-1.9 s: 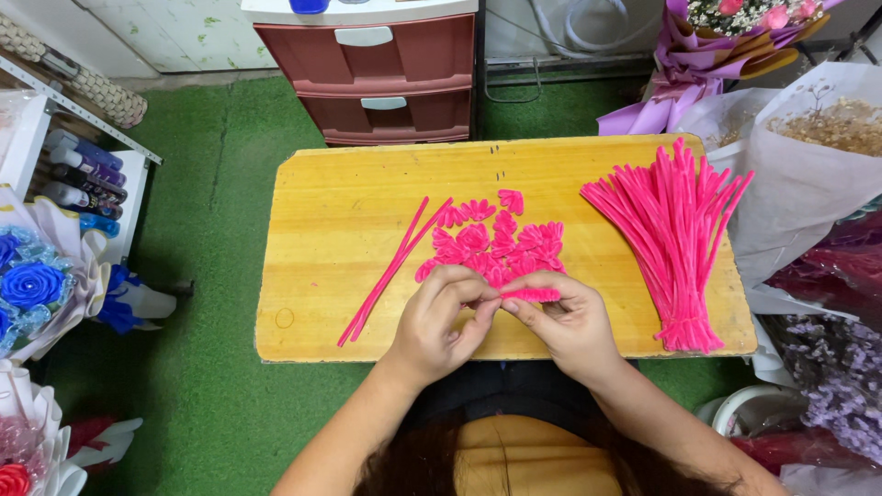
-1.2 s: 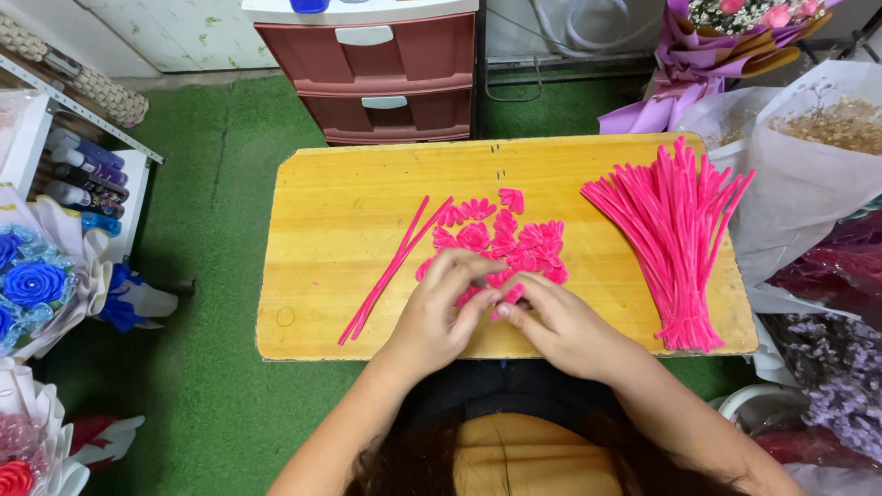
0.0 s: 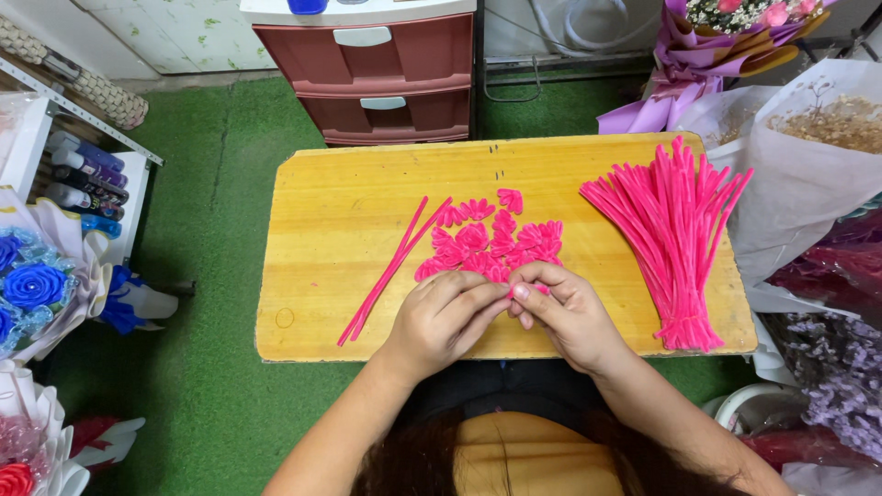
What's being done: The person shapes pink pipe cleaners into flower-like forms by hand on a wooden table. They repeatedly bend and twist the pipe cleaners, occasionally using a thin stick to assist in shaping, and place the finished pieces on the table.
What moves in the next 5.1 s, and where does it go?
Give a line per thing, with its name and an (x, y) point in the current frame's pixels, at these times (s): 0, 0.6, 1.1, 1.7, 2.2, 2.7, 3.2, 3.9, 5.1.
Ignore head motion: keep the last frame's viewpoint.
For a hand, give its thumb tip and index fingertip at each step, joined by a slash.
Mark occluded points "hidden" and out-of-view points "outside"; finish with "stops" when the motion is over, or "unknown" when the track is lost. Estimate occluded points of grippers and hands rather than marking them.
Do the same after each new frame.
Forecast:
pink pipe cleaner flower piece: (524, 289) (527, 294) (518, 278) (509, 318) (508, 331) (520, 287) (510, 288) (503, 286) (512, 294)
left hand: (503, 301)/(507, 289) (498, 297)/(506, 288) (490, 286)/(494, 279) (504, 302)/(504, 299) (500, 305)/(510, 304) (495, 305)/(498, 290) (491, 301)/(493, 290) (484, 287)/(491, 284) (497, 295)/(498, 289)
right hand: (517, 289)/(509, 284) (512, 299)/(505, 294) (538, 273)/(527, 260) (514, 317)/(515, 320) (514, 318)/(518, 322) (536, 277)/(526, 270) (525, 281)/(518, 276) (511, 290)/(507, 275) (514, 301)/(511, 290)

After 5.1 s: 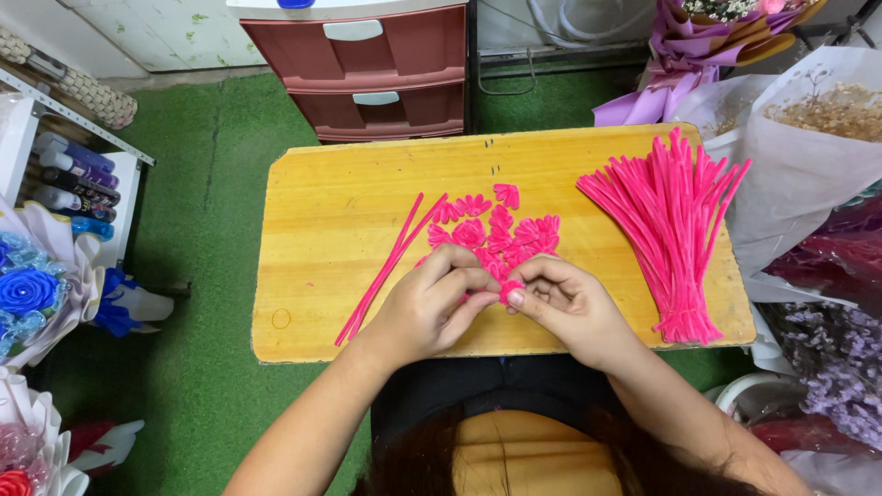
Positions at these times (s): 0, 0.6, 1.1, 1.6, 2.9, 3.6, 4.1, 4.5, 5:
pink pipe cleaner flower piece: (509, 291) (504, 305) (504, 302) (504, 298) (507, 313) (502, 313) (507, 313) (503, 315) (505, 302)
left hand: (494, 293)/(495, 287) (490, 300)/(485, 301) (489, 299)/(483, 300) (488, 295)/(482, 298) (484, 314)/(491, 307) (486, 313)/(485, 311) (490, 317)/(493, 308) (489, 312)/(481, 316) (490, 304)/(497, 295)
right hand: (511, 298)/(508, 286) (500, 311)/(500, 302) (496, 310)/(499, 298) (499, 304)/(498, 290) (505, 318)/(500, 312) (497, 318)/(494, 307) (506, 319)/(505, 314) (496, 320)/(495, 309) (508, 302)/(500, 300)

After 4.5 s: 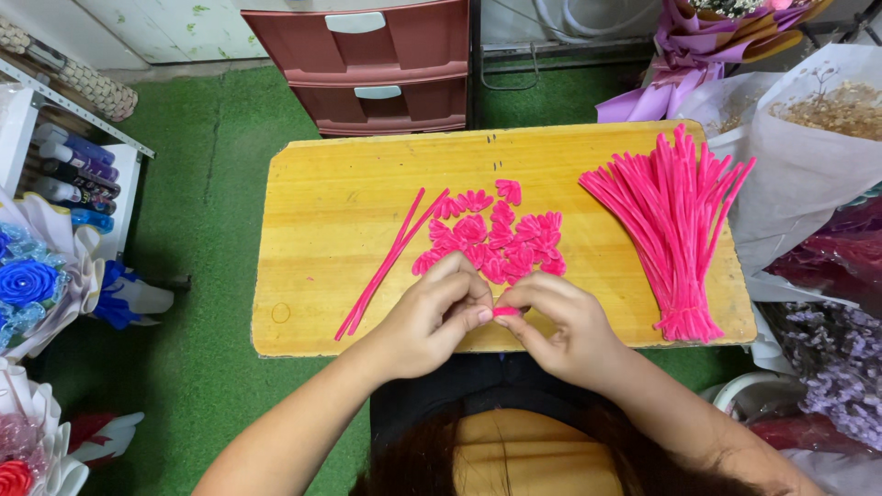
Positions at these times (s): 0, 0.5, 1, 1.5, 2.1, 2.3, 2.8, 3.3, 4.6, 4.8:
pink pipe cleaner flower piece: (504, 311) (507, 298) (507, 308) (507, 298) (502, 286) (503, 290) (501, 294) stops
left hand: (491, 308)/(483, 311) (492, 300)/(499, 291) (491, 312)/(497, 305) (489, 292)/(488, 292) (496, 292)/(495, 276) (497, 294)/(498, 282) (494, 296)/(491, 292) stops
right hand: (498, 316)/(497, 305) (510, 298)/(502, 296) (505, 309)/(497, 306) (503, 304)/(502, 295) (508, 297)/(510, 286) (510, 299)/(507, 288) (507, 301)/(505, 289) (505, 302)/(503, 291) (508, 298)/(505, 293) (503, 306)/(500, 300)

